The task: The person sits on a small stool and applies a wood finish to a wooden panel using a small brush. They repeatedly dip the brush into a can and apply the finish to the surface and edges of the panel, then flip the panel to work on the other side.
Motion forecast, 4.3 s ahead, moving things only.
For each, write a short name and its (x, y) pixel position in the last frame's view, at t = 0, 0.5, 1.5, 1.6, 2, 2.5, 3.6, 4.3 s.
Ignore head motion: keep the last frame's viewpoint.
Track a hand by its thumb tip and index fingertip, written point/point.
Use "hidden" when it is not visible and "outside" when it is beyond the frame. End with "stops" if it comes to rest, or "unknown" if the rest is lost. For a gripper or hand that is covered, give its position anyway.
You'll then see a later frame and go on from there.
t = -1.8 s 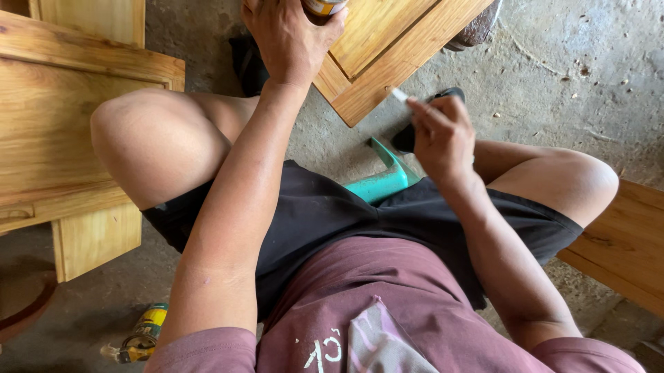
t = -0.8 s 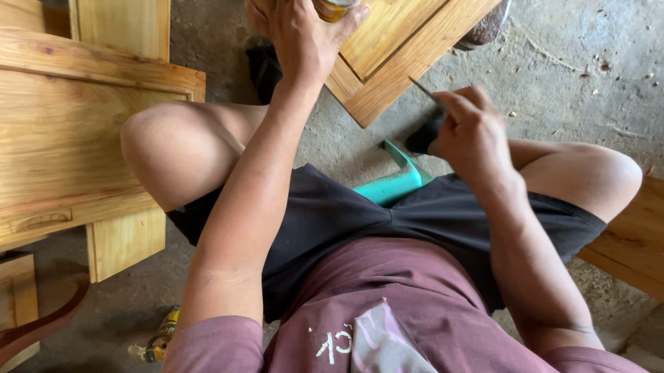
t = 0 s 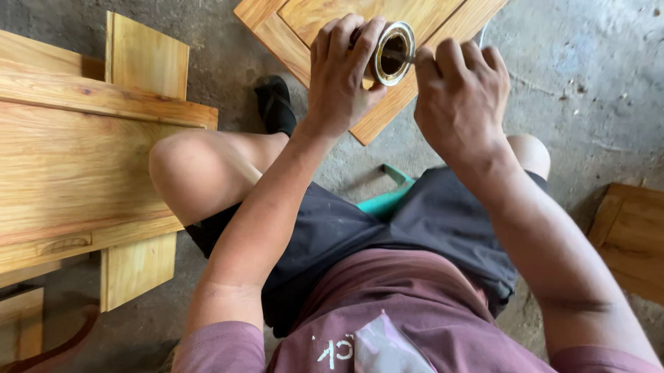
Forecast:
small open tin can: (386, 55) (364, 42) (346, 41) stops
thin metal applicator blade: (409, 59) (446, 98) (432, 94) (431, 85) (444, 64) (404, 112) (446, 63) (452, 53)
left hand: (384, 78)/(381, 16) (375, 62)/(344, 9) (362, 59)/(324, 17) stops
right hand: (434, 65)/(428, 57) (469, 102)/(463, 100) (435, 112)/(425, 100) (436, 111)/(427, 99) (449, 89)/(441, 78) (432, 113)/(421, 101) (460, 77)/(454, 80) (469, 67)/(460, 60)

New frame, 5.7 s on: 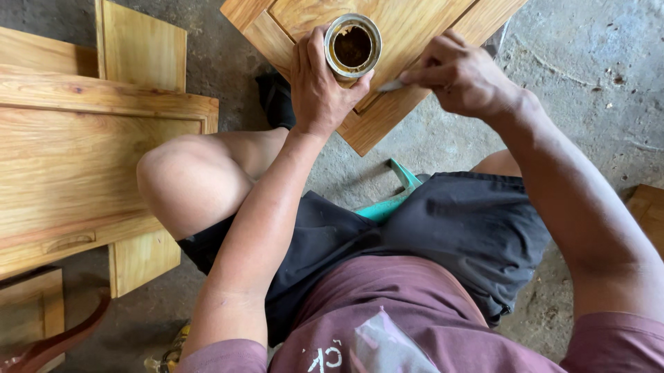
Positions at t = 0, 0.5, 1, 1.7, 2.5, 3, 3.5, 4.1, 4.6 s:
small open tin can: (352, 49) (383, 91) (418, 159) outside outside outside outside outside outside
thin metal applicator blade: (395, 85) (443, 113) (434, 168) outside outside outside outside outside outside
left hand: (367, 69)/(323, 28) (379, 111)/(371, 60) (404, 169)/(422, 133) outside outside outside outside outside outside
right hand: (429, 76)/(413, 79) (476, 131)/(462, 120) (449, 171)/(445, 166) (493, 21)/(483, 6) (482, 6)/outside outside outside outside outside

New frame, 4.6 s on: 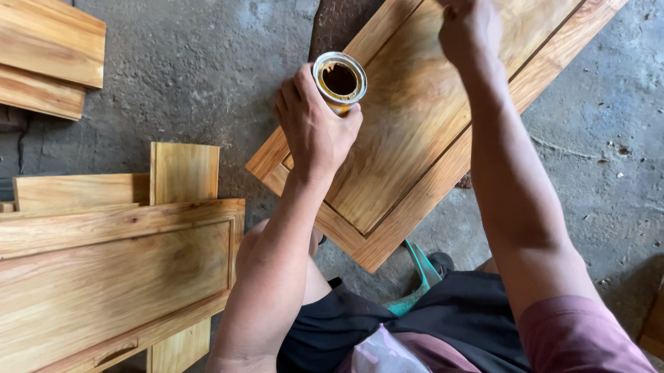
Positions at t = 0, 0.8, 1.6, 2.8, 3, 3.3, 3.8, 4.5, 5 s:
small open tin can: (339, 82) (389, 118) (405, 307) (486, 128) (480, 127) (477, 126) (479, 129) (473, 133) (473, 135)
thin metal applicator blade: (412, 93) (496, 125) (530, 129) (546, 194) (539, 199) (531, 195) (562, 203) (550, 201) (562, 201)
framed wooden door panel: (425, 83) (425, 83) (393, 119) (530, 162) stops
left hand: (353, 103)/(312, 64) (397, 140)/(380, 94) (424, 335)/(397, 291) (496, 149)/(476, 107) (490, 148)/(468, 108) stops
right hand: (444, 14)/(433, 4) (502, 136)/(503, 133) (522, 84)/(529, 98) (551, 216)/(554, 202) (541, 219)/(547, 203) (542, 218)/(540, 205) (570, 210)/(564, 202) (558, 210)/(565, 202) (568, 217)/(567, 205)

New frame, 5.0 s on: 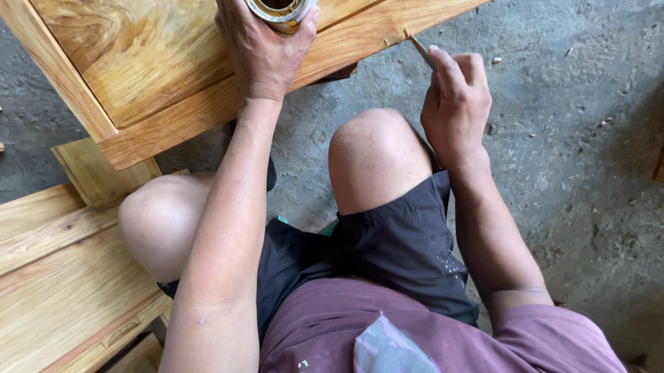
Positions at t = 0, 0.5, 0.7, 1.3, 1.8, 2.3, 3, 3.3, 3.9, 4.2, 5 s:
small open tin can: (281, 9) (281, 11) (283, 7) (286, 14) outside outside outside stops
thin metal applicator blade: (423, 53) (385, 61) (451, 41) (448, 35) (489, 18) (474, 23) outside outside outside outside outside
right hand: (439, 72)/(429, 56) (422, 65)/(406, 53) (456, 56)/(447, 45) (428, 53)/(429, 40) (504, 45)/(502, 26) (497, 42)/(490, 27) (483, 26)/(479, 7) (476, 25)/(470, 9) outside outside outside

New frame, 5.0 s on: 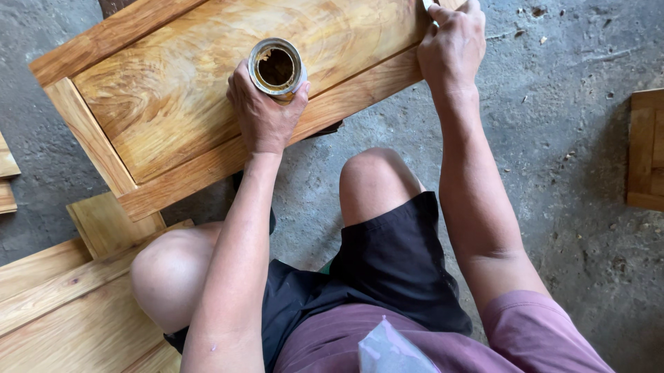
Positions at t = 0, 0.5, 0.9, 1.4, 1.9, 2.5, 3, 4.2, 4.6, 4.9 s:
thin metal applicator blade: (431, 7) outside (442, 24) outside outside outside hidden outside outside (435, 14)
left hand: (306, 87)/(251, 60) (305, 86)/(250, 60) (306, 85)/(251, 61) (305, 85)/(249, 60) (307, 86)/(251, 62) (304, 86)/(250, 60) (304, 90)/(250, 63) (318, 87)/(265, 56) stops
right hand: (434, 27)/(432, 7) (431, 16)/(427, 3) outside outside outside outside outside outside outside (452, 19)/(445, 26)

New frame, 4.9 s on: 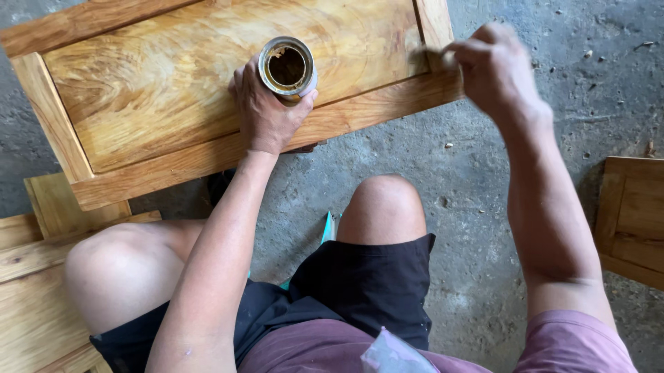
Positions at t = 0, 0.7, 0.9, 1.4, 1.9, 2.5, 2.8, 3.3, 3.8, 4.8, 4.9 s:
small open tin can: (288, 68) (291, 71) (292, 70) (293, 70) (135, 122) (80, 130) (36, 143) (72, 129) (68, 125) (110, 95) (123, 89)
thin metal applicator blade: (436, 52) (461, 64) (435, 79) (394, 108) (446, 140) (275, 153) (286, 135) (284, 64) (254, 71) outside hidden
left hand: (313, 94)/(269, 58) (312, 94)/(265, 58) (311, 94)/(265, 57) (313, 93)/(269, 62) (180, 130)/(111, 111) (121, 131)/(20, 124) (81, 137)/outside (115, 129)/(13, 120) (115, 130)/(5, 117) (156, 112)/(72, 87) (164, 109)/(81, 80)
right hand: (451, 59)/(444, 65) (435, 70)/(431, 72) (446, 90)/(444, 85) (417, 113)/(412, 103) (448, 156)/(442, 140) (298, 165)/(284, 152) (299, 147)/(293, 140) (302, 80)/(295, 66) (279, 80)/(271, 69) (310, 3)/outside (312, 0)/outside

